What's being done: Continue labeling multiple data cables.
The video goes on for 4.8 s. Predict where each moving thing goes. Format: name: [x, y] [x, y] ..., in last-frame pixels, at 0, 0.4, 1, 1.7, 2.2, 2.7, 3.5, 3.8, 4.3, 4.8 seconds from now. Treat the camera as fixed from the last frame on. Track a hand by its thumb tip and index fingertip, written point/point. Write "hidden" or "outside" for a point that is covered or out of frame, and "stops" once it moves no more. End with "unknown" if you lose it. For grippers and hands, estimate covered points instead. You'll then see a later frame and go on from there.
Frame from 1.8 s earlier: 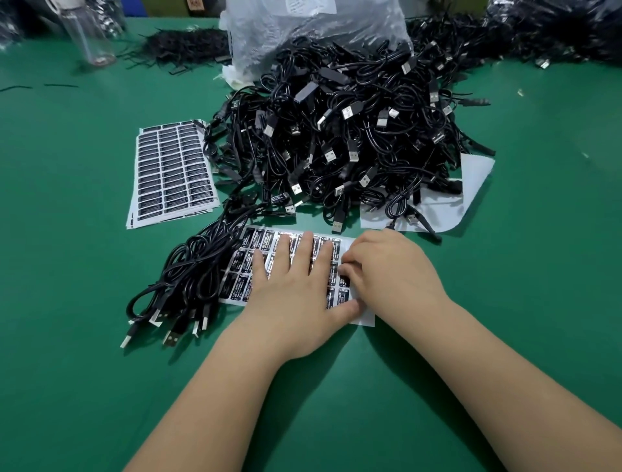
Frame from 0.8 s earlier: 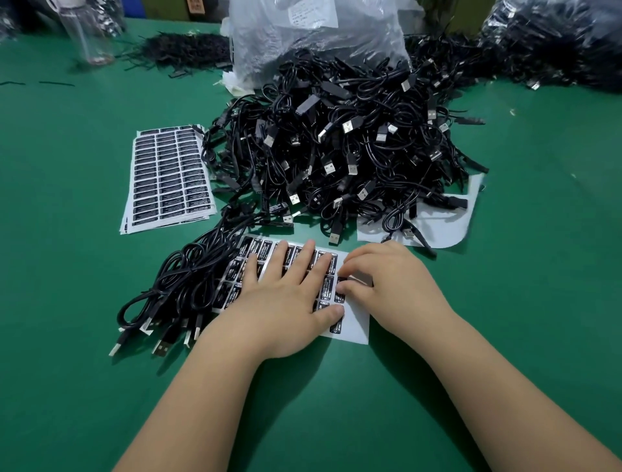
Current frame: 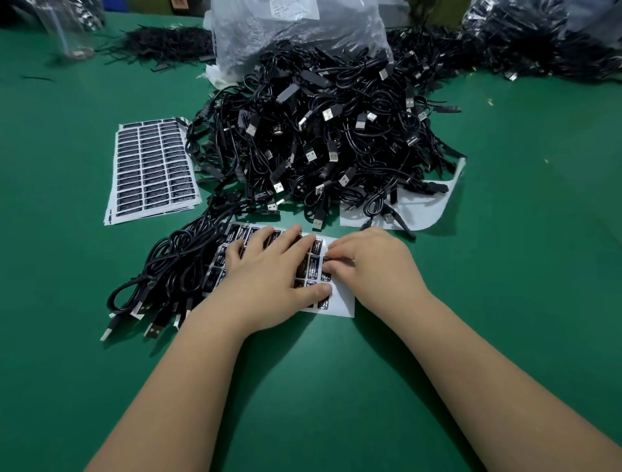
coiled black USB cable: [375, 203] [375, 203] [384, 205] [331, 255] [290, 242] [306, 229] [326, 220] [317, 225] [294, 239] [291, 241]
small black sticker label: [327, 268] [327, 268] [413, 180] [453, 175] [400, 148] [388, 156] [384, 156] [386, 155] [375, 202] [360, 216]
left hand: [330, 281]/[314, 228] [331, 280]/[314, 225] [388, 206]/[374, 186] [316, 261]/[348, 232] [317, 223]/[313, 214] [321, 222]/[318, 204] [351, 218]/[356, 200] [353, 220]/[356, 196] [355, 224]/[355, 202] [360, 225]/[361, 202]
right hand: [320, 254]/[317, 250] [327, 259]/[326, 263] [438, 189]/[415, 202] [444, 182]/[458, 170] [376, 213]/[404, 151] [359, 211]/[393, 157] [359, 210]/[389, 156] [357, 211]/[391, 157] [382, 196]/[385, 203] [366, 206]/[369, 213]

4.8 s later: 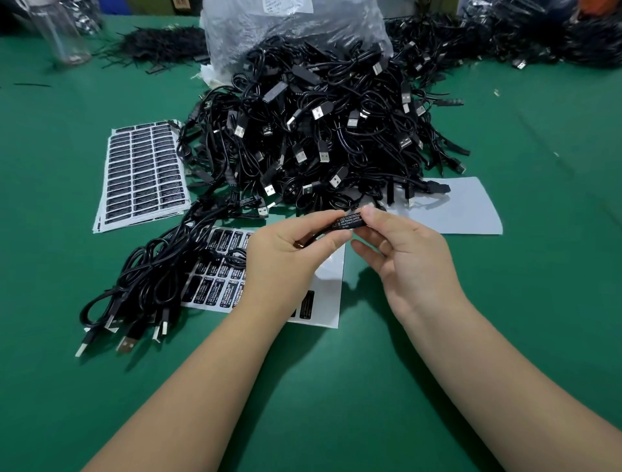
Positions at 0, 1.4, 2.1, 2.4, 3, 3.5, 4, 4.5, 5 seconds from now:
small black sticker label: [350, 221] [350, 221] [350, 221] [349, 222] [358, 214] [351, 214] [357, 210] [353, 216] [358, 210]
right hand: [357, 210]/[358, 218] [358, 209]/[359, 215] [359, 209]/[361, 218] [357, 212]/[358, 218] [376, 199]/[394, 170] [359, 204]/[367, 183] [372, 198]/[367, 188] [356, 205]/[362, 197] [369, 196]/[362, 184]

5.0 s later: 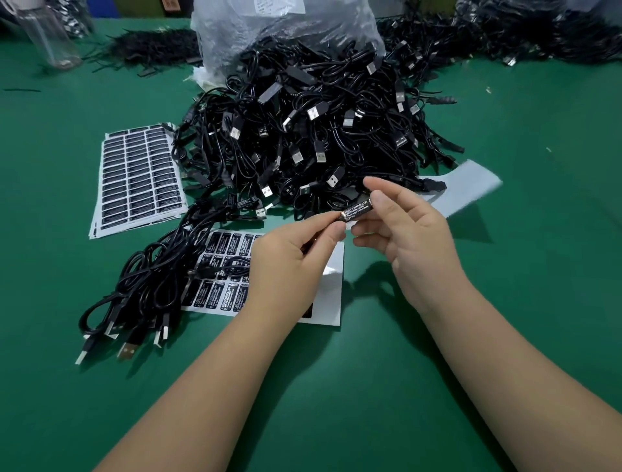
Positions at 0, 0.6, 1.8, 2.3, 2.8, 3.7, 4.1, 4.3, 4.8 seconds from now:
sheet of black labels, partly used: [264, 276] [264, 276] [222, 250] [265, 276] [266, 271] stops
coiled black USB cable: [277, 253] [278, 259] [127, 307] [144, 292] [144, 292] [144, 292] hidden hidden hidden
small black sticker label: [357, 209] [371, 201] hidden hidden hidden hidden hidden hidden hidden
small black sticker label: [308, 310] [308, 310] [308, 310] [308, 310] [308, 310] [309, 281] [380, 152] [382, 135] [380, 124]
left hand: [341, 222]/[352, 208] [341, 226]/[341, 223] [201, 244]/[197, 218] [315, 309]/[292, 232] [316, 294]/[295, 234] [323, 307]/[292, 233] [321, 271]/[308, 229] [325, 270]/[321, 237] [327, 273]/[316, 222]
right hand: [366, 195]/[359, 183] [381, 185]/[368, 186] [372, 201]/[366, 194] [303, 296]/[302, 260] [303, 281]/[291, 265] [323, 281]/[324, 282] [374, 211]/[383, 159] [357, 229]/[373, 143] [362, 210]/[379, 147]

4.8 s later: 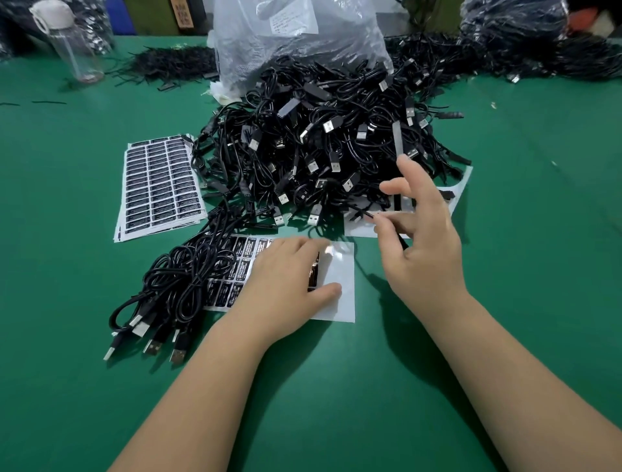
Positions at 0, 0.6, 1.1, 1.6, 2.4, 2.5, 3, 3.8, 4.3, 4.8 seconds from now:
coiled black USB cable: [330, 209] [314, 231] [305, 255] [302, 270] [289, 273] [289, 274] [289, 278] stops
small black sticker label: [398, 138] [397, 165] [422, 155] [395, 172] [359, 216] [348, 231] [341, 245] stops
left hand: [341, 278]/[330, 230] [333, 251]/[313, 207] [324, 224]/[330, 210] [325, 250]/[326, 217] [325, 243]/[325, 225] [326, 245]/[326, 227] [330, 253]/[332, 232] [330, 252]/[333, 235] stops
right hand: [376, 218]/[395, 159] [360, 252]/[402, 177] [377, 211]/[421, 158] [369, 226]/[396, 176] [366, 213]/[365, 216] [355, 224]/[353, 231] [350, 238]/[346, 244] [348, 238]/[347, 247] stops

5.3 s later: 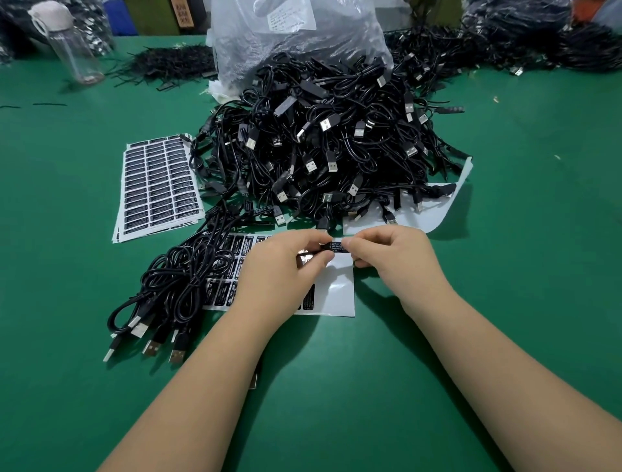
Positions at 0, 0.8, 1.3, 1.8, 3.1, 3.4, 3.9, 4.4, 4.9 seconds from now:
coiled black USB cable: [287, 278] [287, 278] [287, 279] [287, 279] [287, 281] [287, 280] [287, 285] [275, 315] [274, 314]
left hand: [329, 251]/[334, 235] [329, 254]/[332, 237] [326, 256]/[331, 237] [327, 255]/[330, 238] [330, 258]/[330, 240] [332, 259]/[332, 240] [332, 255]/[334, 253] [329, 253]/[333, 253] [322, 243]/[326, 241]
right hand: [340, 237]/[344, 247] [342, 239]/[343, 247] [342, 241]/[346, 252] [345, 239]/[347, 250] [343, 242]/[347, 254] [344, 243]/[346, 254] [342, 249]/[342, 256] [342, 247]/[346, 253] [373, 211]/[374, 216]

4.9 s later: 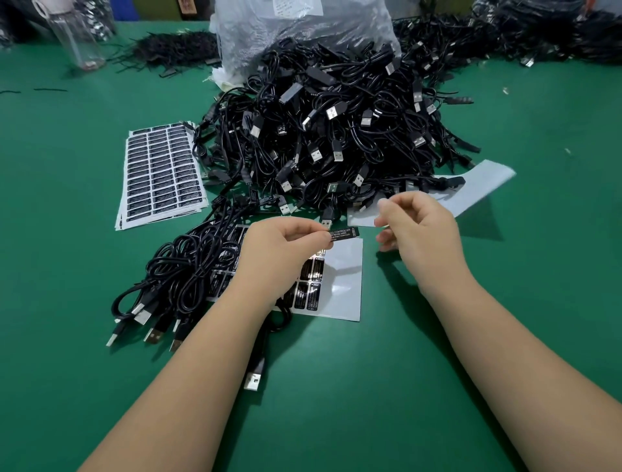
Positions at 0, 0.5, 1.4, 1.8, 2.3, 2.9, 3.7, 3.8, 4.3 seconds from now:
coiled black USB cable: [277, 304] [277, 303] [306, 265] [306, 265] [287, 308] stops
small black sticker label: [344, 234] [342, 232] [351, 225] [352, 223] [342, 229] [344, 231] [346, 233] [346, 233] [341, 224]
left hand: [326, 233]/[331, 231] [325, 228]/[330, 225] [346, 239]/[349, 218] [344, 237]/[351, 221] [332, 236]/[343, 227] [336, 236]/[346, 230] [338, 237]/[350, 229] [339, 238]/[351, 228] [330, 232]/[339, 229]
right hand: [379, 201]/[380, 206] [340, 239]/[340, 222] [359, 221]/[358, 219] [359, 218]/[361, 215] [352, 229]/[348, 225] [351, 221]/[356, 229] [353, 222]/[358, 233] [353, 223]/[358, 232] [374, 199]/[372, 211]

